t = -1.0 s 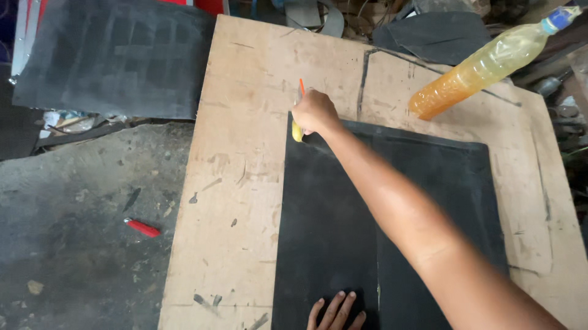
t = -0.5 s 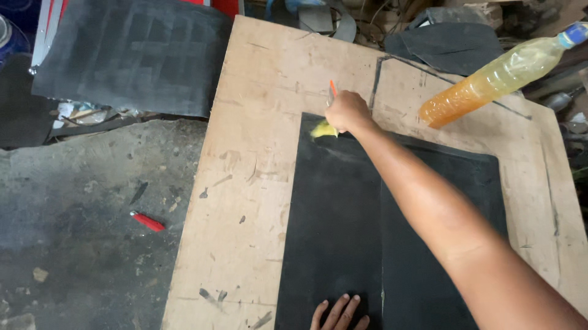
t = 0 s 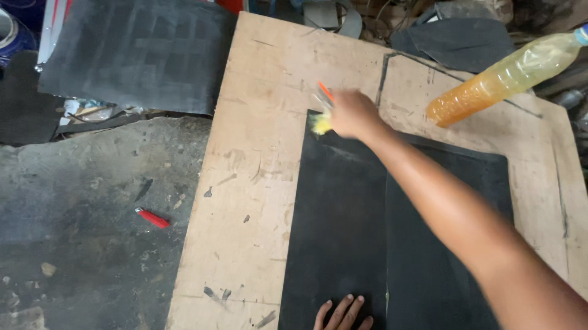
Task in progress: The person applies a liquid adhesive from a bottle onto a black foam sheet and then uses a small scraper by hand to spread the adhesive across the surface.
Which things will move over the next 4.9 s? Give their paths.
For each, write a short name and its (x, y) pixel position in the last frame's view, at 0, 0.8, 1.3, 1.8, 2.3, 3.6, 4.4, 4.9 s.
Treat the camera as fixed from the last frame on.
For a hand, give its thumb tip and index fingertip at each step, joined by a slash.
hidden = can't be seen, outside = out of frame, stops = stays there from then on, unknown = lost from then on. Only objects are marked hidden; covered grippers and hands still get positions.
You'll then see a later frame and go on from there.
small metal scraper with orange grip: (324, 99) (315, 136) (317, 215) (296, 308) (281, 327) (340, 151) outside (376, 185)
left hand: (373, 324)/(372, 318) outside/(371, 319) outside outside outside outside outside outside
right hand: (335, 115)/(329, 101) (318, 145)/(326, 145) (335, 215)/(313, 208) (312, 306)/(301, 307) outside (353, 157)/(348, 147) outside (397, 194)/(379, 178)

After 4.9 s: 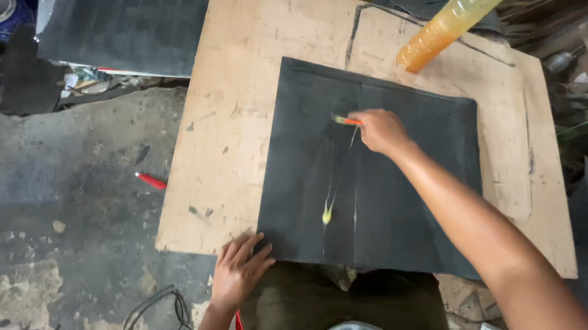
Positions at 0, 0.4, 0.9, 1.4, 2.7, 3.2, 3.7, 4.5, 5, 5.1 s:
small metal scraper with orange grip: (346, 120) (337, 91) (343, 101) (338, 89) (347, 220) (348, 244) (342, 162) (326, 194) (325, 275) (330, 246)
right hand: (365, 126)/(349, 114) (354, 99)/(333, 89) (360, 108)/(343, 96) (355, 91)/(336, 87) (364, 222)/(340, 216) (359, 246)/(376, 276) (360, 172)/(337, 163) (342, 200)/(324, 195) (345, 283)/(332, 279) (343, 258)/(354, 271)

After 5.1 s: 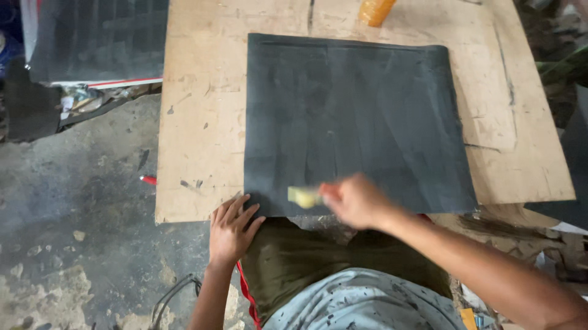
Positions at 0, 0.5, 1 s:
small metal scraper with orange grip: (311, 195) (316, 167) (295, 193)
left hand: (264, 218)/(257, 208) (244, 209)/(250, 198) (240, 211)/(250, 198)
right hand: (323, 203)/(336, 215) (326, 172)/(315, 172) (293, 199)/(298, 200)

